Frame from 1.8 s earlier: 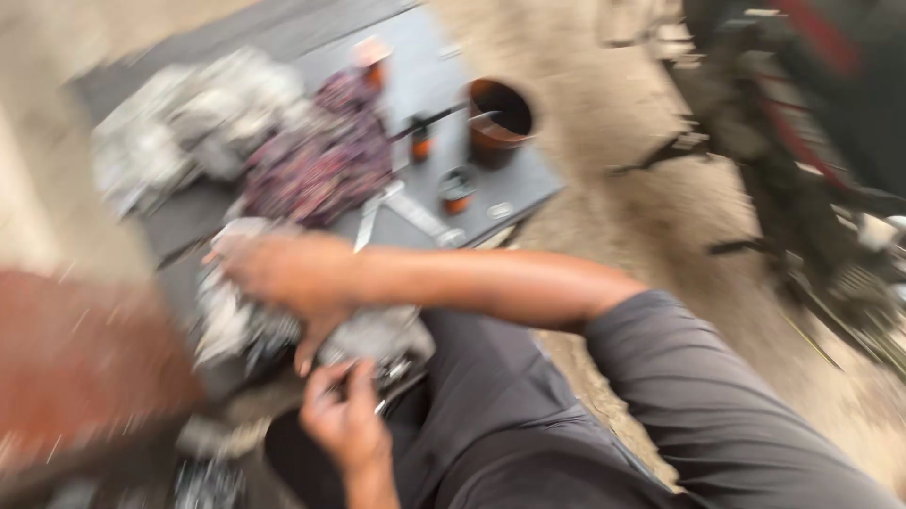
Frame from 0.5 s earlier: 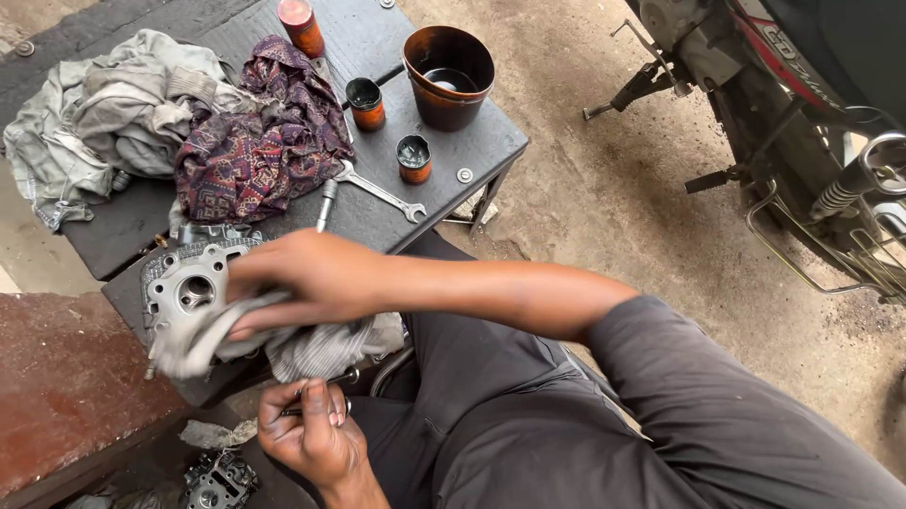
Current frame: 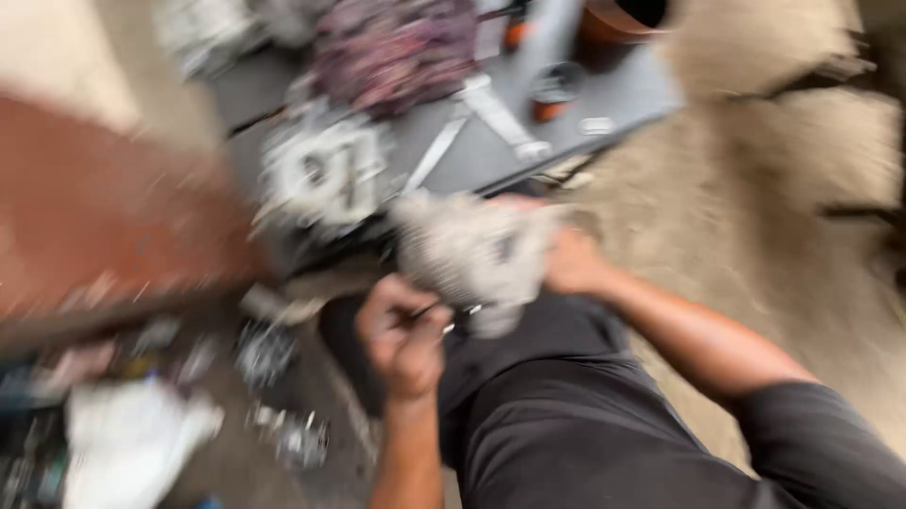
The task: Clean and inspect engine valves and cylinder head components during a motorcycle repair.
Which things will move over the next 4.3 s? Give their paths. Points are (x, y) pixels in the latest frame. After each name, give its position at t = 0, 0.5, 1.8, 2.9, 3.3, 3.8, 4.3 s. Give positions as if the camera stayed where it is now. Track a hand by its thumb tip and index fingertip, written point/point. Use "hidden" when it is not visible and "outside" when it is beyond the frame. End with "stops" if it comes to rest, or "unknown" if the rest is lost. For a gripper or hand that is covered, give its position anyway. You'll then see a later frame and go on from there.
grey striped rag: (471, 254) hidden (430, 57) stops
engine valve with dark stem: (408, 305) (404, 328) (617, 206) (627, 186) (628, 191) (630, 193) (625, 201)
engine valve with dark stem: (394, 327) (396, 355) hidden hidden hidden hidden hidden
open orange tin of grinding paste: (552, 92) (552, 92) (561, 71) (550, 94) (551, 91) stops
left hand: (437, 308)/(417, 311) (394, 327)/(384, 331) (574, 96)/(553, 34) (562, 118)/(549, 112) (561, 114)/(547, 109) (560, 110)/(538, 106) (557, 104)/(538, 98)
right hand: (497, 267)/(475, 228) (426, 46)/(432, 25) (619, 203)/(622, 182) (621, 192)/(631, 190) (624, 195)/(635, 192) (625, 197)/(637, 193) (620, 207)/(638, 178)

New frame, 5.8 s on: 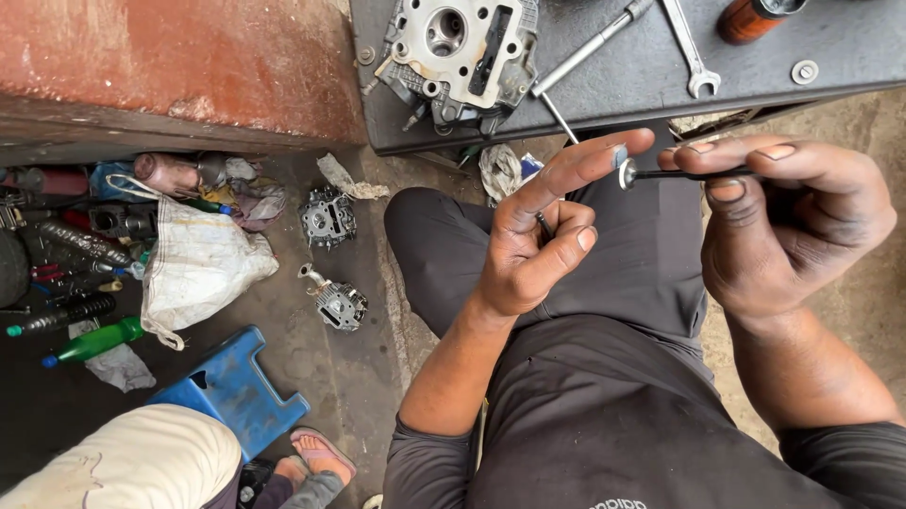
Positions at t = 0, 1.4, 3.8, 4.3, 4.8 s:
engine valve with dark stem: (679, 174) (694, 196) hidden hidden hidden
left hand: (586, 234)/(608, 168) (581, 222)/(619, 188) (501, 220)/(506, 189) (477, 225)/(473, 193) (469, 227)/(467, 193)
right hand: (732, 180)/(767, 155) (717, 202)/(779, 175) unknown

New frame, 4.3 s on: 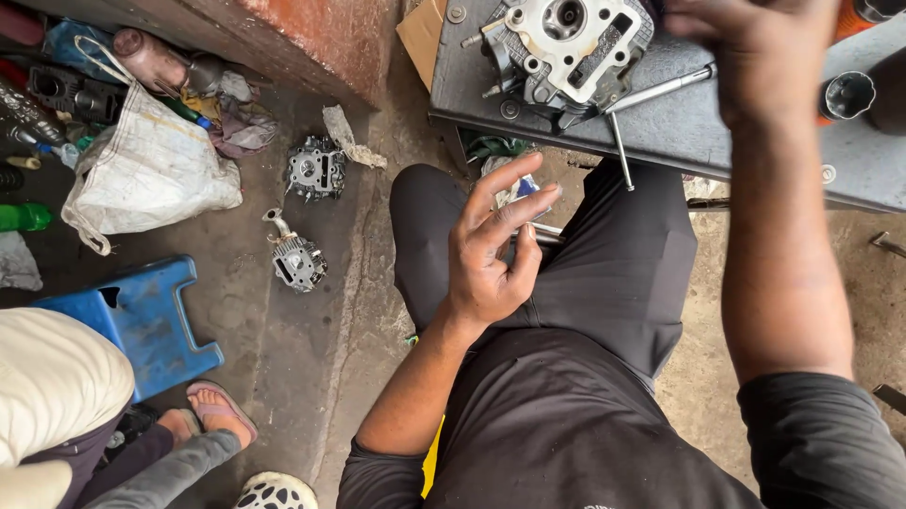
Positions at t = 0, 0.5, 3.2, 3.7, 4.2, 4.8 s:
engine valve with dark stem: hidden hidden (499, 217) (496, 214) (515, 206) (640, 155)
left hand: (528, 224)/(554, 191) (518, 224)/(544, 189) (468, 176)/(449, 102) (471, 177)/(451, 107) (481, 163)/(463, 86) (650, 146)/(661, 75)
right hand: outside (563, 17)/outside unknown

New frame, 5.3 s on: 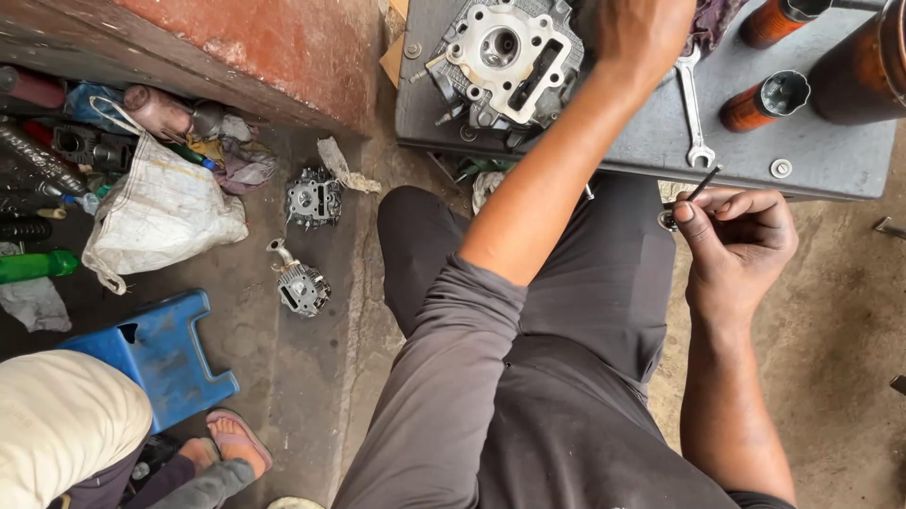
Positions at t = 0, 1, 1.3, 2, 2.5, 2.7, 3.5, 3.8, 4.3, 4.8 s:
grey striped rag: hidden (659, 128) (650, 139) (627, 152) (643, 138) (633, 141) (640, 137) (639, 132) (639, 120) (641, 120)
engine valve with dark stem: (689, 197) hidden hidden (646, 202) (620, 214) (610, 218) (623, 173) (638, 168) (648, 181) (628, 196)
right hand: (686, 206)/(722, 221) (651, 198)/(710, 207) (634, 199)/(695, 208) (636, 199)/(685, 213) (632, 211)/(691, 219) (592, 243)/(656, 224) (620, 200)/(657, 171) (665, 182)/(668, 179) (671, 186)/(684, 187) (630, 209)/(647, 213)

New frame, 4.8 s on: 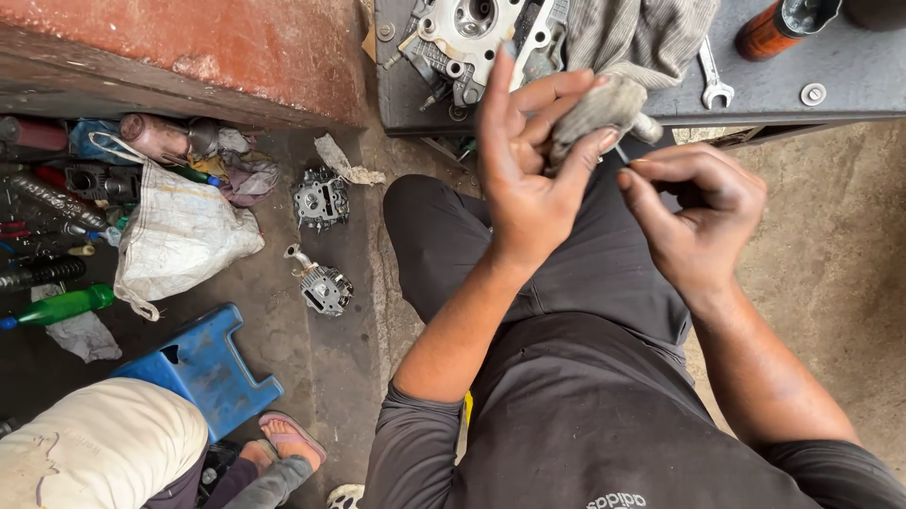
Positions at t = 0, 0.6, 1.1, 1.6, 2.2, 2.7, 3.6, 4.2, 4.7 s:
grey striped rag: (620, 71) (626, 74) (671, 75) hidden hidden hidden hidden hidden hidden
engine valve with dark stem: (621, 154) (613, 176) (698, 154) (676, 182) (717, 170) (702, 191) (688, 202) (693, 221) (708, 216)
left hand: (607, 130)/(514, 54) (616, 144)/(518, 57) (654, 77)/outside unknown
right hand: (625, 169)/(644, 170) (621, 187)/(618, 185) (701, 173)/(699, 193) (688, 192)/(715, 190) (757, 173)/(813, 117) (740, 189)/(786, 153) (726, 229)/(763, 211) (721, 245)/(775, 233) (733, 249)/(793, 230)

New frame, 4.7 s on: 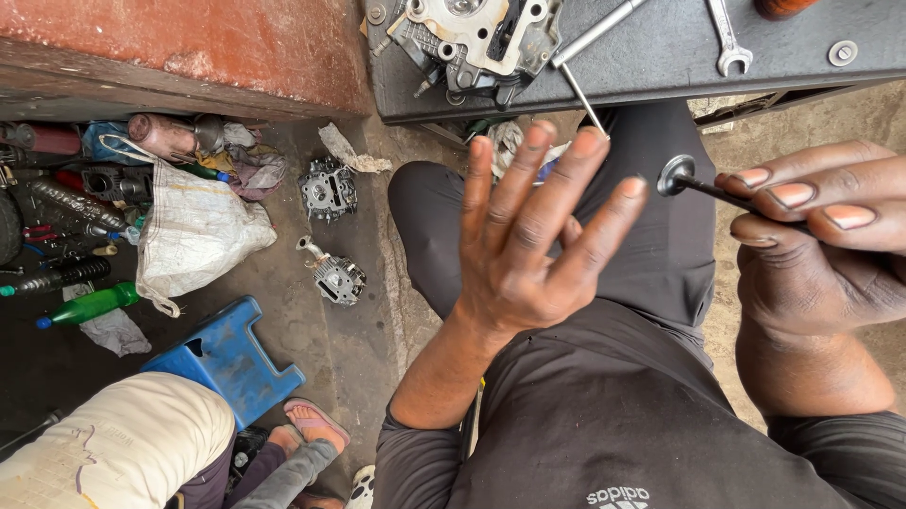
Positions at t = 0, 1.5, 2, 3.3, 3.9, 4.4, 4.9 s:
engine valve with dark stem: (719, 194) (717, 211) (719, 212) (736, 202) (742, 207) (750, 212) (756, 209)
left hand: (568, 194)/(643, 182) (584, 248)/(625, 206) (586, 241)/(635, 206) (607, 244)/(655, 209) (619, 277)/(646, 204) (601, 208)/(672, 203) (601, 245)/(660, 209)
right hand: (746, 228)/(812, 206) (728, 230)/(802, 199) (734, 234)/(796, 204) (779, 209)/(823, 177) (805, 227)/(846, 182) (803, 225)/(847, 182) (826, 227)/(849, 190)

